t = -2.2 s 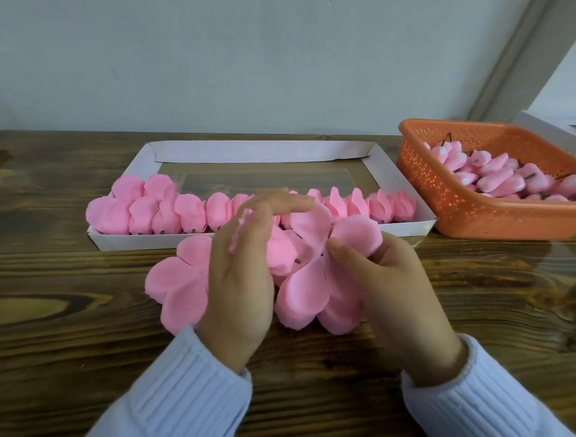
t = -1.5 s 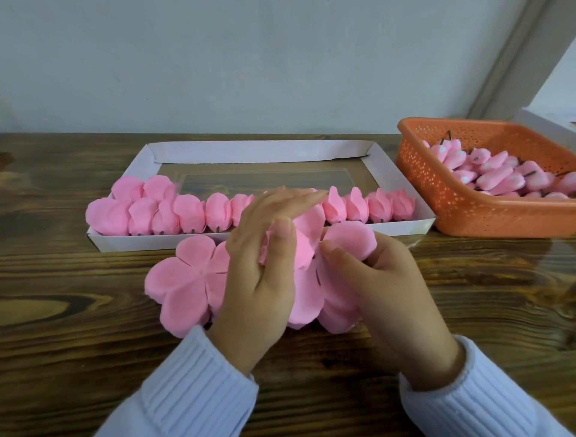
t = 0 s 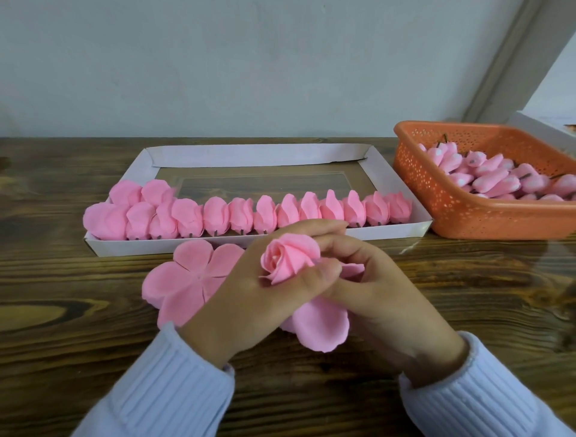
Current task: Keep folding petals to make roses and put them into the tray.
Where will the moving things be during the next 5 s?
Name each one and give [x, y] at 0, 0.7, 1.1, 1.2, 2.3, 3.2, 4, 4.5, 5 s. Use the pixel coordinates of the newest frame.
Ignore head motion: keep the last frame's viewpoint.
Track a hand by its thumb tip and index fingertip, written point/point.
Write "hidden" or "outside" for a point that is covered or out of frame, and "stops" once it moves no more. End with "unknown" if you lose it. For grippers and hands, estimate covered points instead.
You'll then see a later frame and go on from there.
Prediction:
pink foam rose: [291, 258] [286, 248] [299, 263] [299, 265] [297, 264] [278, 242] [296, 260] [287, 258] [263, 237]
pink five-petal foam sheet: [322, 302] [313, 280] [325, 274] [326, 274] [323, 275] [321, 272] [328, 293] [325, 302] [308, 265]
left hand: [334, 263]/[357, 226] [325, 240]/[344, 215] [340, 258]/[346, 220] [341, 259]/[345, 222] [342, 257]/[364, 241] [320, 216]/[346, 236] [357, 323]/[374, 248] [342, 260]/[354, 255] [310, 227]/[321, 224]
right hand: [298, 278]/[283, 256] [326, 237]/[317, 243] [336, 234]/[331, 252] [340, 233]/[334, 253] [315, 244]/[322, 241] [295, 274]/[323, 221] [305, 267]/[299, 234] [304, 270]/[288, 246] [317, 246]/[314, 240]

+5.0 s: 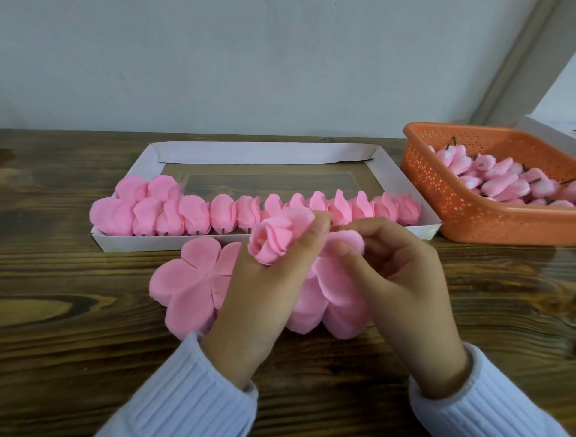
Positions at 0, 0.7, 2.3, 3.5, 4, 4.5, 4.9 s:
pink foam rose: [277, 237] [312, 261] [301, 250] [289, 240] [290, 239] [306, 255] [272, 232]
pink five-petal foam sheet: [322, 266] [342, 252] [330, 290] [329, 248] [338, 266] [340, 276] [321, 253]
left hand: [326, 228]/[335, 225] [369, 264]/[383, 256] [352, 249]/[365, 237] [332, 225]/[342, 241] [357, 232]/[347, 237] [360, 273]/[370, 250] [317, 223]/[332, 224]
right hand: [331, 247]/[328, 240] [354, 237]/[354, 235] [317, 257]/[305, 241] [347, 245]/[350, 226] [314, 267]/[314, 231] [320, 265]/[289, 248] [323, 253]/[315, 252]

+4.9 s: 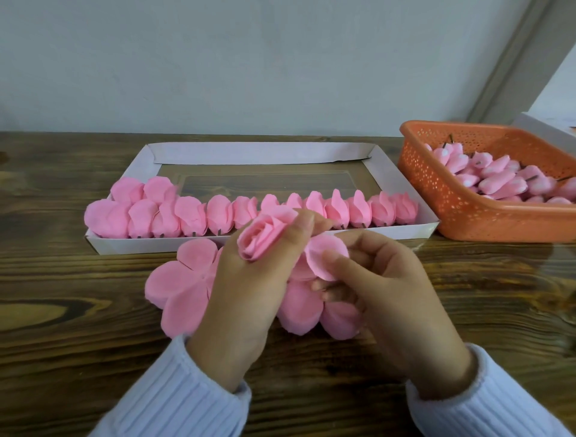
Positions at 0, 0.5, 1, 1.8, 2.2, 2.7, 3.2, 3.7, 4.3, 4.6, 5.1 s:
pink foam rose: [267, 233] [304, 253] [320, 262] [309, 251] [277, 234] [304, 237] [293, 249] [288, 253] [294, 258] [294, 258] [289, 259]
pink five-petal foam sheet: [317, 254] [326, 243] [343, 252] [324, 241] hidden hidden hidden hidden hidden hidden hidden
left hand: [312, 223]/[328, 224] [354, 254]/[364, 247] [372, 274]/[373, 254] [366, 270]/[348, 266] [349, 244]/[332, 232] [351, 256]/[343, 213] [351, 257]/[356, 254] [351, 252]/[357, 255] [353, 252]/[365, 264] [356, 261]/[355, 279] [354, 256]/[357, 284]
right hand: [319, 254]/[311, 253] [352, 238]/[351, 240] [357, 236]/[365, 231] [363, 236]/[352, 229] [314, 265]/[310, 303] [307, 257]/[294, 261] [315, 257]/[279, 269] [319, 261]/[276, 257] [315, 253]/[285, 287] [315, 260]/[283, 285] [315, 264]/[277, 281]

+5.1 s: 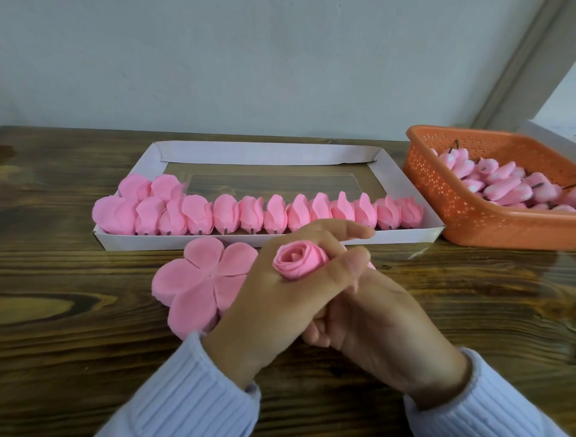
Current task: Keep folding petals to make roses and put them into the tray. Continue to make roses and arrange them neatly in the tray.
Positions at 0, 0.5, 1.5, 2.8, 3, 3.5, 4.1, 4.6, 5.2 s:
pink foam rose: [300, 259] [324, 255] [218, 120] [192, 184] [192, 185] [190, 193] stops
left hand: [365, 259]/[367, 286] [367, 259]/[372, 263] [224, 112]/[231, 96] [204, 184]/[199, 191] [206, 182]/[197, 187] [205, 139]/[203, 137] [316, 231]/[323, 213] [292, 262]/[298, 259] [298, 261]/[299, 259]
right hand: [324, 265]/[285, 281] [326, 256]/[291, 267] [356, 237]/[313, 244] [355, 246]/[314, 247] [356, 248]/[316, 247] [360, 246]/[317, 243] [399, 223]/[404, 230] [404, 225]/[413, 232] [396, 225]/[410, 235]

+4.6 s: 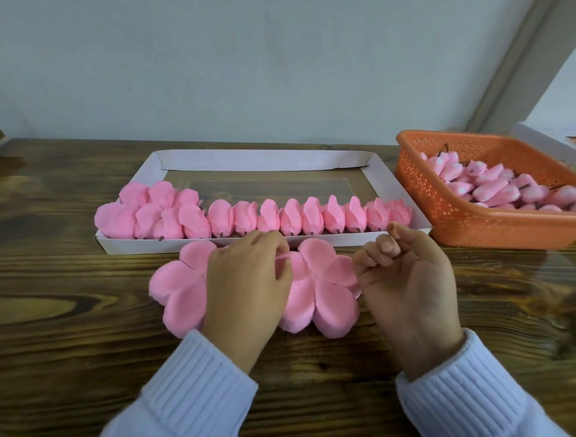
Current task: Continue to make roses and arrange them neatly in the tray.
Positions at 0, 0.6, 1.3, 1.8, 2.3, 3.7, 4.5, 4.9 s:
pink five-petal foam sheet: [313, 278] [313, 277] [307, 247] [330, 236] [319, 254] [293, 257] [297, 257] [299, 257]
left hand: [282, 263]/[287, 259] [287, 261]/[288, 260] [284, 229]/[273, 245] [319, 263]/[321, 224] [322, 245]/[325, 239] [291, 240]/[306, 254] unknown
right hand: [387, 225]/[393, 232] [379, 226]/[391, 235] [361, 231]/[363, 228] [329, 233]/[340, 222] [325, 246]/[342, 223] [499, 167]/[503, 166] unknown

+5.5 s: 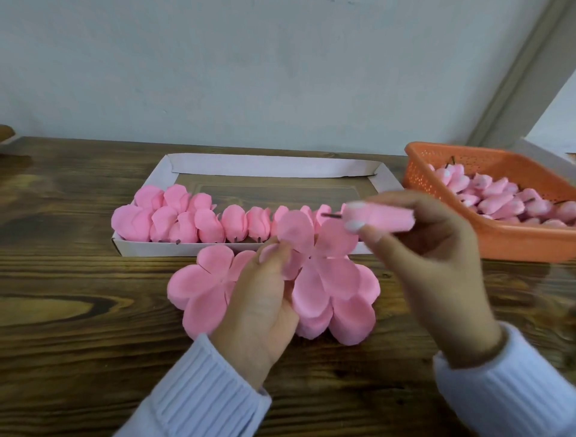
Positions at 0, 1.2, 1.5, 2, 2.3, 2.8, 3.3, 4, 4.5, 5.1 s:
pink five-petal foam sheet: [311, 257] [320, 266] [323, 261] [328, 264] [330, 262] [330, 258] [349, 277] [349, 271] [352, 258] [353, 259]
pink foam bud with stem: [378, 217] [341, 258] [338, 256] [338, 251] [336, 248] [311, 257] [328, 271] [310, 260] [303, 260] [329, 266]
left hand: [297, 249]/[308, 234] [301, 245]/[329, 241] [321, 247]/[340, 240] [335, 293]/[357, 249] [344, 289]/[356, 249] [337, 261]/[349, 247] [355, 286]/[352, 240] [349, 255]/[360, 254] [331, 236]/[353, 235] [388, 295]/[372, 241]
right hand: [354, 233]/[361, 210] [332, 267]/[328, 245] [327, 265]/[329, 244] [332, 263]/[334, 243] [334, 256]/[333, 233] [346, 261]/[336, 239] [347, 257]/[356, 243] [366, 242]/[374, 211] [337, 270]/[356, 209] [350, 262]/[341, 222]

